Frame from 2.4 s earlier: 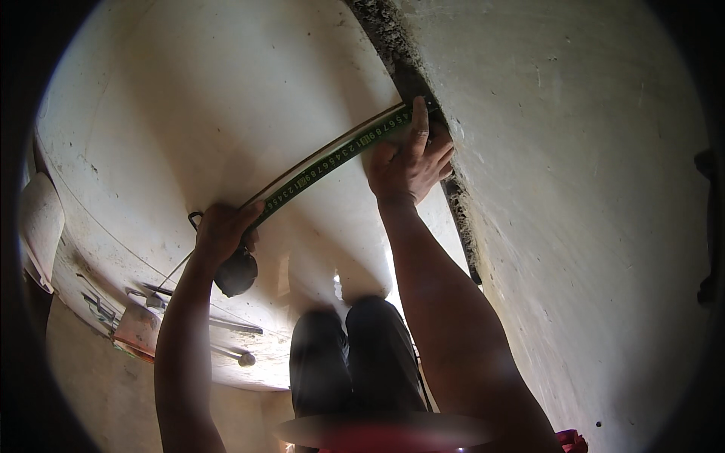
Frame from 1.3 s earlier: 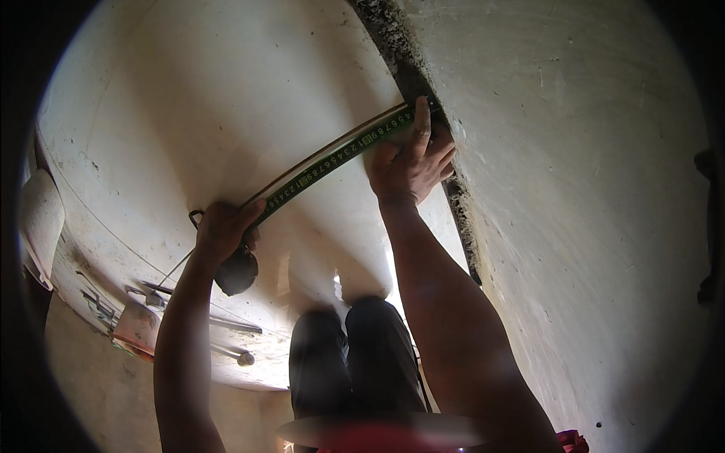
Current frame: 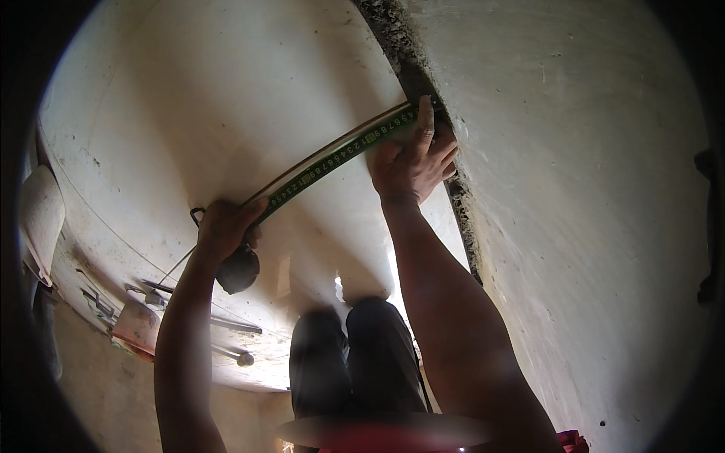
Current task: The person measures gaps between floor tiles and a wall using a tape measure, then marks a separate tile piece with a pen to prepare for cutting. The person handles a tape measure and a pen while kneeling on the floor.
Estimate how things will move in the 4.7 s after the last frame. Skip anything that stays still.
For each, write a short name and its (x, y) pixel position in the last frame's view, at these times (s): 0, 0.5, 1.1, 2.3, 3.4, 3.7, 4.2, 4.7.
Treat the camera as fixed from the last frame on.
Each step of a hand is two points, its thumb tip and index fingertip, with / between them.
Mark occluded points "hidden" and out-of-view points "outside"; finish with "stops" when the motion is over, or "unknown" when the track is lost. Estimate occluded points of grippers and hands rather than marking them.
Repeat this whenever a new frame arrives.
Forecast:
tape measure with green blade: (304, 179) (300, 181) (205, 257) (218, 445) (415, 423) (407, 422) (405, 424) (404, 428)
long white tile strip: hidden hidden hidden hidden (395, 407) (395, 407) (387, 377) (392, 387)
left hand: (263, 201)/(258, 228) (266, 198)/(259, 225) (205, 280)/(232, 302) (212, 442)/(253, 443) (404, 425)/(385, 426) (394, 421)/(380, 427) (381, 419)/(370, 426) (385, 423)/(370, 428)
right hand: (397, 142)/(427, 95) (398, 138)/(428, 93) (404, 121)/(440, 87) (292, 299)/(284, 274) (412, 348)/(415, 343) (399, 381)/(398, 381) (351, 364)/(363, 369) (360, 370)/(371, 373)

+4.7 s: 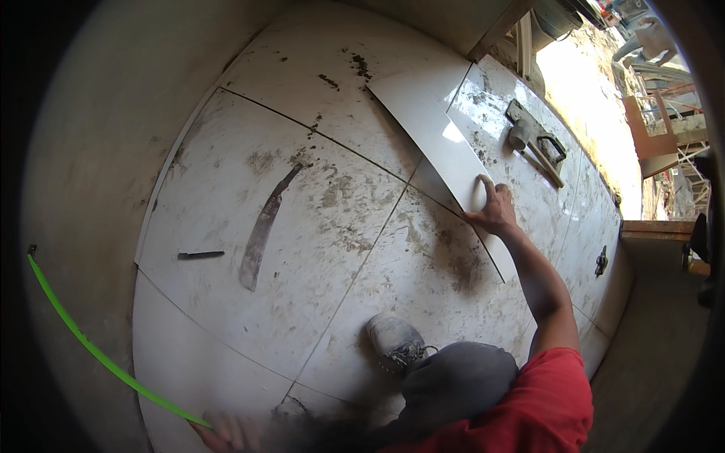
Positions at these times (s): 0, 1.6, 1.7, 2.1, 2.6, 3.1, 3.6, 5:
tape measure with green blade: (147, 393) (171, 443) (173, 444) (183, 439) (190, 421) (186, 426) (183, 432) (350, 240)
long white tile strip: (444, 156) (381, 191) (379, 192) (337, 205) (319, 248) (298, 266) (300, 275) (307, 263)
black pen: (201, 255) (201, 255) (201, 255) (201, 255) (201, 255) (201, 255) (201, 255) (295, 148)
left hand: (183, 412)/(224, 437) (203, 448)/outside (203, 446)/outside (220, 452)/outside (212, 435)/outside (207, 440)/outside (192, 437)/(214, 446) (350, 299)/(393, 313)
right hand: (466, 217)/(482, 177) (404, 184)/(406, 191) (401, 183)/(403, 191) (355, 204)/(355, 210) (334, 265)/(331, 265) (291, 302)/(292, 295) (296, 310)/(307, 314) (294, 166)/(297, 170)

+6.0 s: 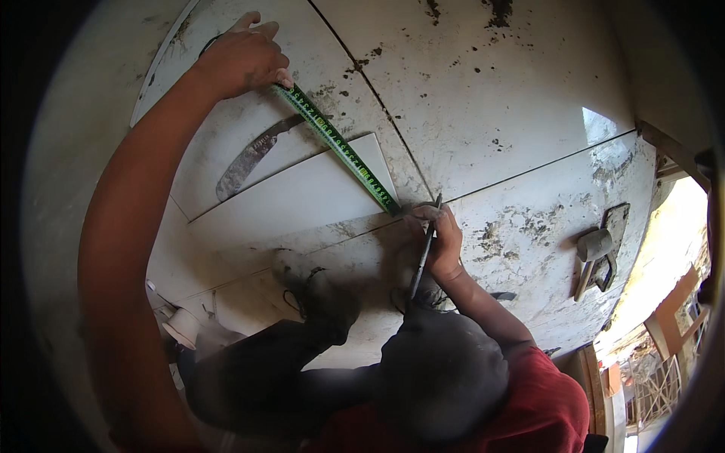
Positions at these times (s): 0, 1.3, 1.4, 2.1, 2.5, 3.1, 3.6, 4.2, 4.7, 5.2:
tape measure with green blade: (312, 116) (353, 124) (357, 122) (365, 119) (365, 118) (370, 124) stops
black pen: (427, 246) (413, 236) (412, 236) (417, 236) (417, 234) (449, 220) (460, 192) stops
left hand: (287, 84)/(267, 77) (332, 82)/(310, 63) (344, 112)/(317, 89) (396, 201)/(388, 152) (396, 200)/(389, 150) (404, 198)/(390, 147) (404, 200)/(388, 146) (396, 201)/(392, 147) (394, 206)/(390, 148) (405, 204)/(391, 148)
right hand: (410, 220)/(419, 213) (401, 210)/(409, 206) (401, 210)/(409, 206) (411, 206)/(412, 203) (406, 205)/(411, 199) (415, 199)/(417, 188) (415, 186)/(421, 179) stops

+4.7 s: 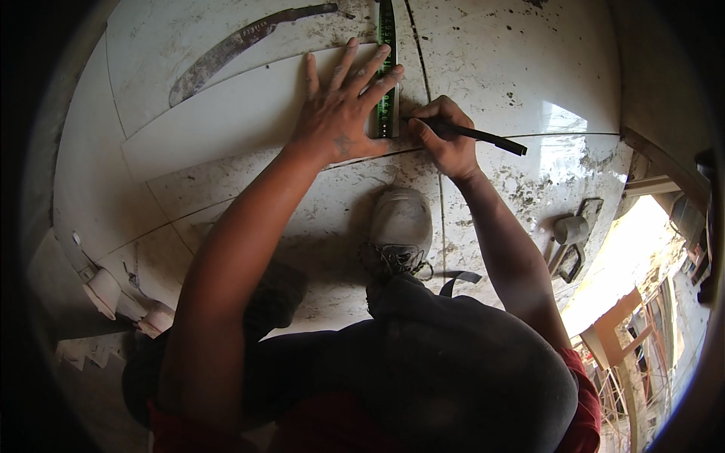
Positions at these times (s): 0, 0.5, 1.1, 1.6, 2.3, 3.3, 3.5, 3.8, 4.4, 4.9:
tape measure with green blade: (387, 45) (388, 47) (385, 46) (386, 46) hidden (385, 45) (384, 43) (384, 36) (380, 45) (371, 43)
black pen: (469, 133) (469, 134) (467, 136) (463, 137) (462, 137) (492, 144) (498, 128) outside (337, 6) (341, 8)
left hand: (381, 143)/(403, 70) (394, 143)/(404, 70) stops
right hand: (412, 125)/(417, 121) (412, 124)/(418, 120) (410, 125)/(415, 121) (407, 125)/(415, 121) (406, 125)/(416, 120) (447, 111)/(443, 109) (474, 69)/(468, 70) outside (348, 6)/outside (352, 4)/outside

